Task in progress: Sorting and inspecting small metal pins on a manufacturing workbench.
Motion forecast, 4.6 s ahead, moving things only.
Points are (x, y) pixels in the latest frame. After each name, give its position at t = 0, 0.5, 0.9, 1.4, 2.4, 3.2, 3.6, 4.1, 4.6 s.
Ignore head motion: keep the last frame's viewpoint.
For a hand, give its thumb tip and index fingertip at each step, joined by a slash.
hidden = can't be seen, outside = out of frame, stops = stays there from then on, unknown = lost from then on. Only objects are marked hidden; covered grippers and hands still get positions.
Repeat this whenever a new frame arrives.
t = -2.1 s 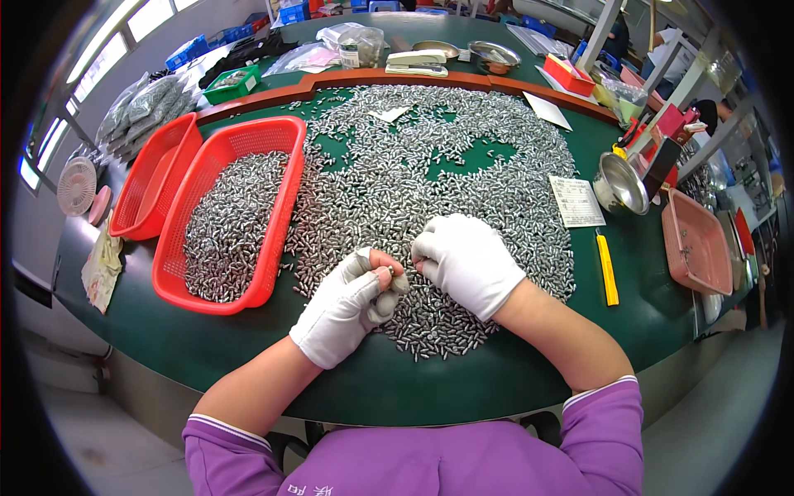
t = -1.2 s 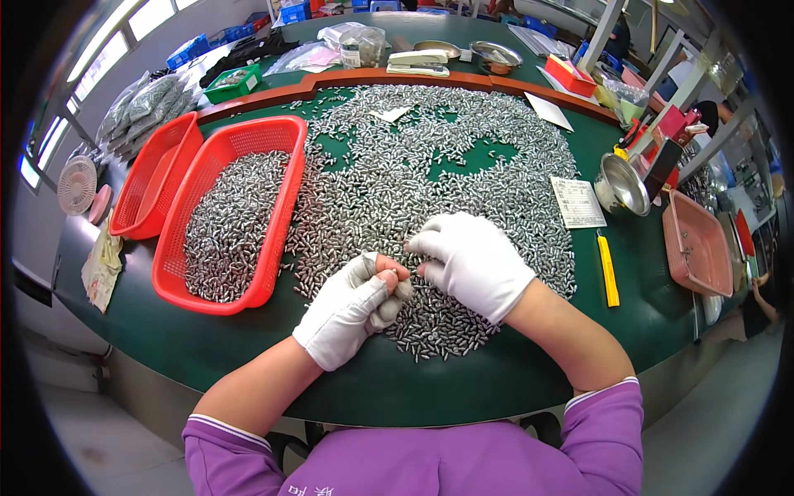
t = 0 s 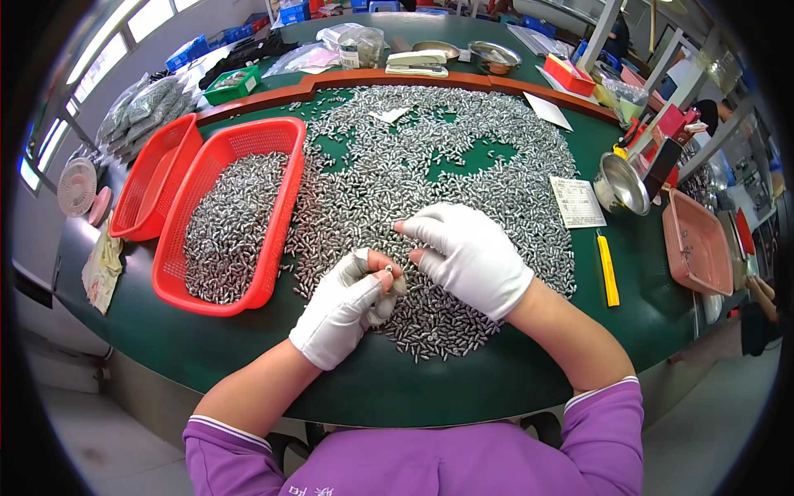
yellow utility knife: (608, 269) (608, 269) (608, 269) (607, 257) hidden (386, 390) (384, 391) (445, 371) (612, 270)
small metal pin: (390, 269) hidden hidden hidden (350, 366) (353, 368) (353, 367) hidden hidden
left hand: (386, 271)/(389, 268) (390, 277)/(390, 271) (308, 218)/(314, 221) (225, 245)/(219, 242) (342, 371)/(338, 367) (342, 372)/(335, 369) (337, 371)/(334, 371) (336, 365)/(334, 362) (362, 287)/(366, 276)
right hand: (412, 256)/(401, 237) (405, 281)/(398, 268) (506, 217)/(507, 190) (601, 268)/(615, 247) (413, 403)/(377, 372) (397, 400)/(368, 370) (397, 401)/(371, 370) (448, 371)/(430, 327) (597, 268)/(605, 245)

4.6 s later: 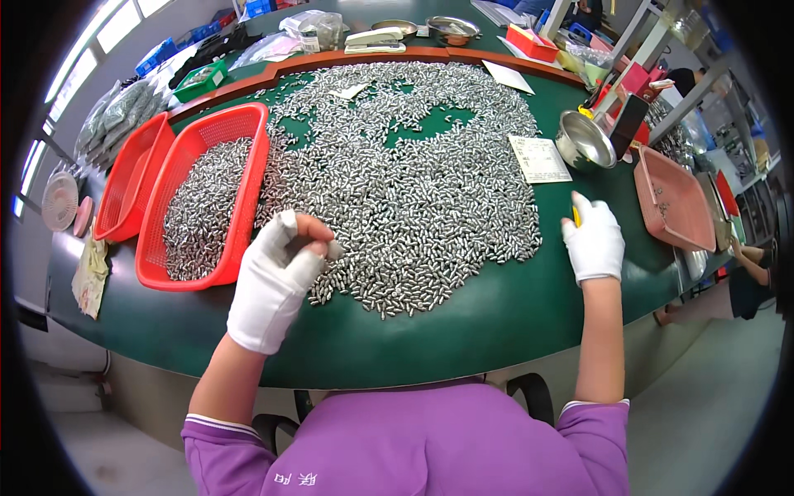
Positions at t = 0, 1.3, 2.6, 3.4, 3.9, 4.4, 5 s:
left hand: (322, 247)/(324, 236) (363, 254)/(364, 249) (352, 257)/(362, 246) (348, 247)/(353, 246) (336, 242)/(345, 232) (336, 242)/(350, 238) (349, 250)/(360, 248)
right hand: (565, 221)/(572, 198) (375, 255)/(361, 237) (368, 261)/(354, 243) (373, 254)/(368, 237) (393, 251)/(391, 244) (392, 231)/(393, 223) (382, 247)/(382, 236)

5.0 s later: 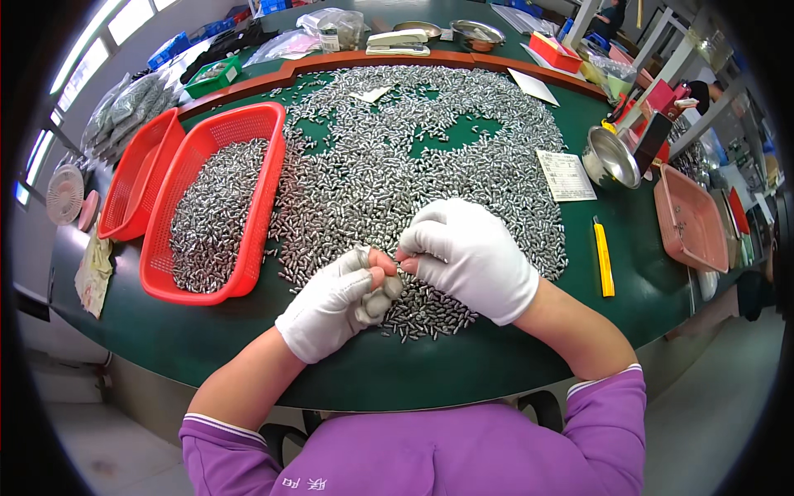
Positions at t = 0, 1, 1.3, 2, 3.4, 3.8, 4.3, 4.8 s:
right hand: (408, 267)/(409, 255) (412, 256)/(411, 245) (397, 283)/(390, 271) (400, 274)/(396, 256) (427, 248)/(422, 231) (415, 259)/(414, 247) (405, 284)/(406, 274) (445, 207)/(459, 182)

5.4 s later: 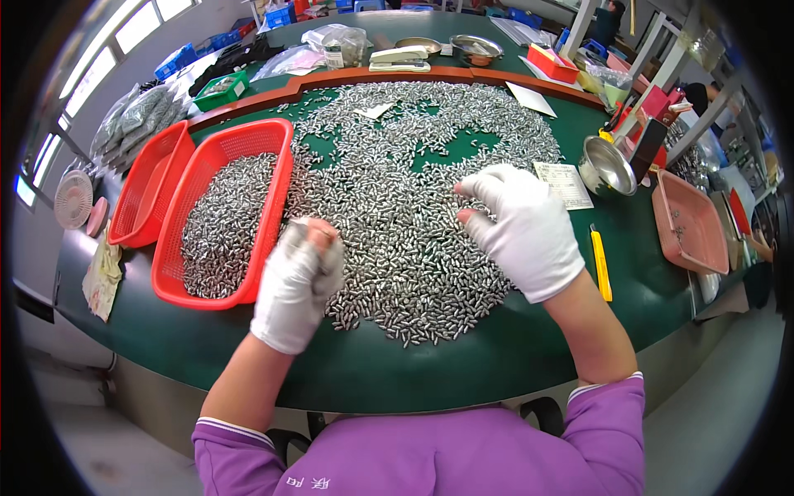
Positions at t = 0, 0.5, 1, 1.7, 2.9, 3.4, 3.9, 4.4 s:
yellow utility knife: (600, 263) (600, 263) (504, 322) (381, 379) (375, 375) (376, 375) (378, 372) (605, 230)
left hand: (320, 229)/(326, 238) (210, 250)/(205, 247) (337, 363)/(329, 359) (334, 364)/(329, 363) (337, 362)/(331, 361) (337, 363)/(331, 362) (338, 362)/(332, 361) (326, 327)/(321, 316)
right hand: (469, 215)/(469, 192) (606, 242)/(616, 227) (523, 335)/(503, 282) (392, 388)/(362, 356) (389, 381)/(367, 361) (388, 385)/(363, 360) (387, 381)/(369, 363) (596, 237)/(602, 212)

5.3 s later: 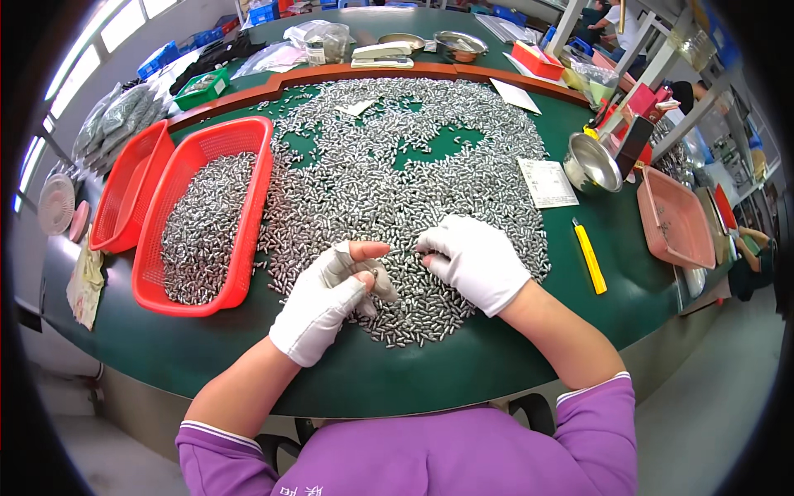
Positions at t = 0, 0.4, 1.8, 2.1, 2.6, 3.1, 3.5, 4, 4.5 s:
yellow utility knife: (589, 257) (589, 257) (589, 257) (589, 257) (589, 257) (589, 257) (576, 269) (559, 285) (391, 395)
small metal pin: hidden hidden hidden hidden hidden hidden (218, 218) (277, 301) (335, 366)
left hand: (371, 273)/(383, 250) (373, 280)/(384, 257) (394, 303)/(398, 298) (392, 297)/(398, 300) (389, 295)/(402, 299) (382, 291)/(391, 293) (230, 219)/(240, 217) (300, 349)/(293, 353) (328, 375)/(324, 370)
right hand: (425, 259)/(427, 251) (420, 256)/(427, 249) (409, 304)/(400, 288) (453, 266)/(454, 251) (428, 280)/(431, 270) (415, 303)/(409, 289) (547, 214)/(558, 190) (557, 282)/(556, 244) (406, 389)/(373, 362)

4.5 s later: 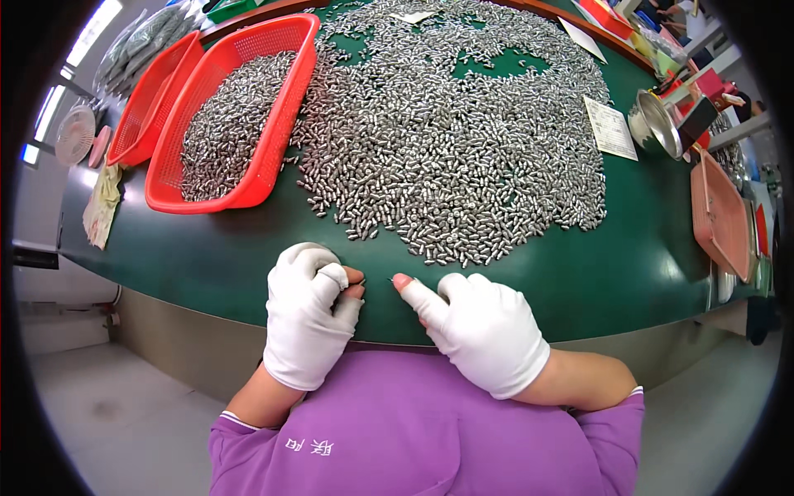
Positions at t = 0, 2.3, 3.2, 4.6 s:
yellow utility knife: (424, 320) (639, 202) stops
left hand: (353, 290)/(349, 284) (377, 146)/(389, 145) (418, 188)/(422, 184) (421, 189)/(425, 186)
right hand: (436, 317)/(405, 281) (455, 200)/(460, 193) (432, 188)/(435, 175) (448, 182)/(453, 168)

